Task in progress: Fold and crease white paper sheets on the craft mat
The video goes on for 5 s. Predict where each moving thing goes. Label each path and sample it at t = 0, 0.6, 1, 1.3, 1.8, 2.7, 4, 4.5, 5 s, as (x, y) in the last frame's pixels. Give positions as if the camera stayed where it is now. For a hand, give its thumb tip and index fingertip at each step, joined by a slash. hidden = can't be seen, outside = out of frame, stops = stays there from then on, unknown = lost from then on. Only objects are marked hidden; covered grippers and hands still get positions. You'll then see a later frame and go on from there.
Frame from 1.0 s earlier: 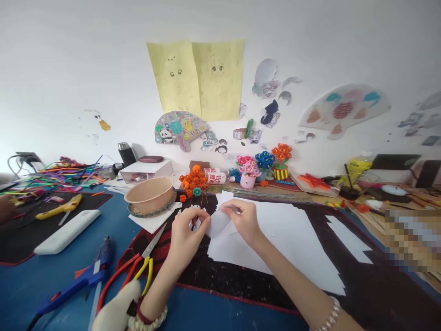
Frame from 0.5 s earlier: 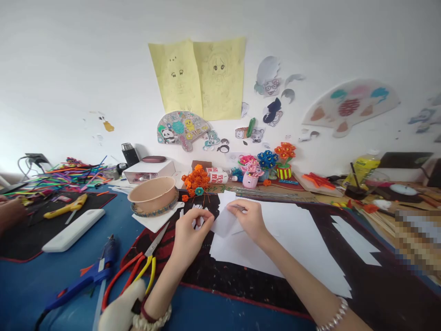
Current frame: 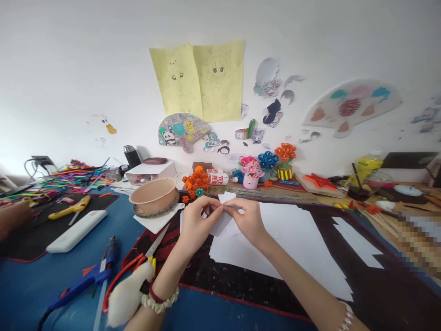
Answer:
small creased white paper: (221, 223) (238, 224) (251, 216) (259, 208) (259, 210) (268, 189) (264, 199) (266, 214) (257, 218)
left hand: (221, 208)/(222, 209) (235, 212)/(236, 215) (239, 211)/(239, 215) (225, 214)/(226, 218) (240, 207)/(239, 210) (265, 202)/(260, 185) (255, 206)/(261, 201) (262, 200)/(260, 200) (257, 200)/(253, 202)
right hand: (224, 206)/(220, 211) (242, 208)/(238, 215) (256, 200)/(253, 207) (269, 192)/(267, 197) (268, 193)/(264, 198) (272, 186)/(274, 197) (264, 191)/(257, 190) (264, 198)/(262, 202) (262, 201)/(259, 206)

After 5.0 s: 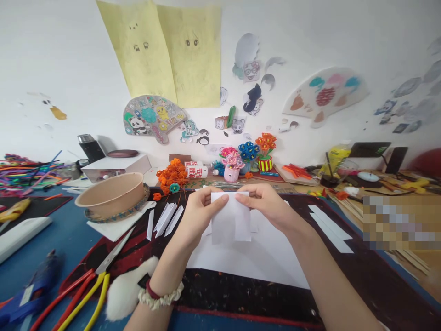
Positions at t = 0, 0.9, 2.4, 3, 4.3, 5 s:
small creased white paper: (231, 217) (230, 224) (233, 219) (235, 216) (232, 215) (229, 208)
left hand: (231, 196)/(227, 198) (228, 200)/(231, 207) (227, 195)/(229, 199) (230, 191)/(227, 199) (227, 193)/(225, 198) (228, 192)/(225, 195)
right hand: (236, 197)/(234, 203) (232, 199)/(236, 209) (233, 193)/(232, 200) (233, 190)/(230, 195) (233, 187)/(231, 193) (229, 191)/(227, 196)

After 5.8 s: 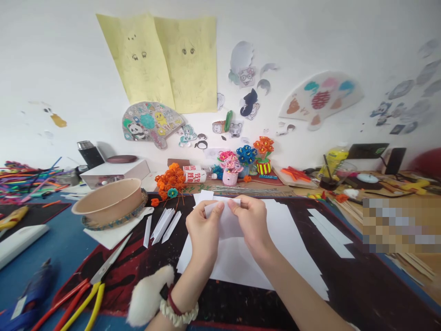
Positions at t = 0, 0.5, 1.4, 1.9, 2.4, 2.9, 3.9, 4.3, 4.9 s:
small creased white paper: (228, 219) (228, 221) (227, 221) (227, 220) (241, 235) (236, 240) (239, 239) (241, 237) (240, 230)
left hand: (223, 203)/(222, 207) (223, 204)/(222, 207) (222, 202)/(220, 205) (222, 197)/(220, 202) (231, 210)/(231, 218) (230, 220)/(230, 224) (230, 220)/(229, 223) (234, 214)/(230, 219) (235, 212)/(230, 225)
right hand: (228, 200)/(230, 208) (230, 202)/(234, 213) (228, 200)/(234, 212) (224, 198)/(223, 203) (241, 203)/(243, 209) (242, 207)/(235, 202) (242, 211)/(238, 204) (245, 217)/(253, 226) (248, 215)/(252, 225)

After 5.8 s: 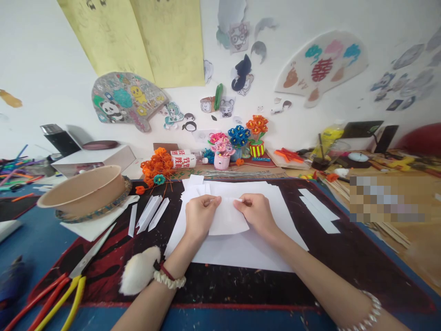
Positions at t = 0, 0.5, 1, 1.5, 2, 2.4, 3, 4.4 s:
small creased white paper: (227, 215) (228, 216) (224, 217) (224, 211) (226, 211) (227, 211) (224, 204) (218, 195)
left hand: (220, 199)/(220, 202) (221, 198)/(220, 202) (219, 198)/(218, 203) (218, 194)/(215, 200) (221, 198)/(205, 215) (220, 198)/(205, 214) (219, 197)/(207, 215) (219, 197)/(215, 207)
right hand: (235, 202)/(240, 212) (235, 202)/(241, 212) (235, 202)/(242, 213) (230, 201)/(234, 210) (232, 203)/(248, 213) (234, 202)/(249, 213) (235, 201)/(244, 213) (232, 198)/(234, 206)

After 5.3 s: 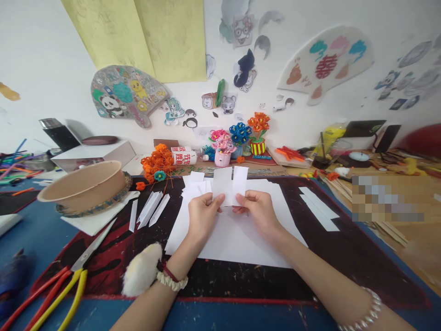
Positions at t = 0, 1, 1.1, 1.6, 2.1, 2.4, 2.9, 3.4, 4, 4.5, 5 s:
small creased white paper: (223, 187) (229, 196) (232, 198) (193, 188) (206, 195) (211, 200) (210, 204) (215, 198) (219, 200) (216, 188) (217, 186)
torn white paper strip: (239, 185) (260, 168) (267, 164) (263, 166) (287, 191) (302, 206) stops
white paper square: hidden (229, 205) (229, 205) (229, 205) (229, 205) (229, 205) (228, 204) (236, 198) (238, 195) (229, 186) (230, 183)
left hand: (225, 195)/(220, 211) (222, 195)/(214, 212) (223, 197)/(217, 213) (184, 189)/(181, 179) (216, 202)/(216, 195) (227, 217)/(223, 205) (227, 224)/(223, 205) (218, 196)/(209, 206) (223, 195)/(202, 206) (214, 186)/(208, 199) (212, 185)/(212, 192)
right hand: (234, 194)/(240, 206) (250, 182)/(252, 187) (259, 176)/(261, 184) (260, 184)/(258, 184) unknown

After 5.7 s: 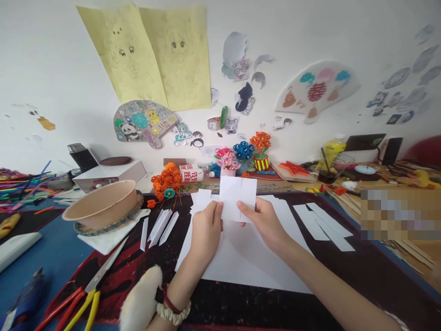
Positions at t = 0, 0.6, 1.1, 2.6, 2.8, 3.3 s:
small creased white paper: (231, 199) (231, 199) (229, 204) (224, 215) (225, 215) (223, 220)
white paper square: (245, 199) (245, 199) (240, 203) (235, 211) (235, 213) (233, 216)
left hand: (221, 204)/(221, 223) (224, 206)/(226, 213) (220, 204)/(219, 191) (221, 202)/(216, 216) (221, 202)/(215, 217) (221, 202)/(215, 211)
right hand: (238, 201)/(237, 209) (235, 205)/(235, 206) (234, 210)/(235, 209) (230, 217)/(232, 219) (230, 219)/(232, 220) (229, 223)/(233, 226)

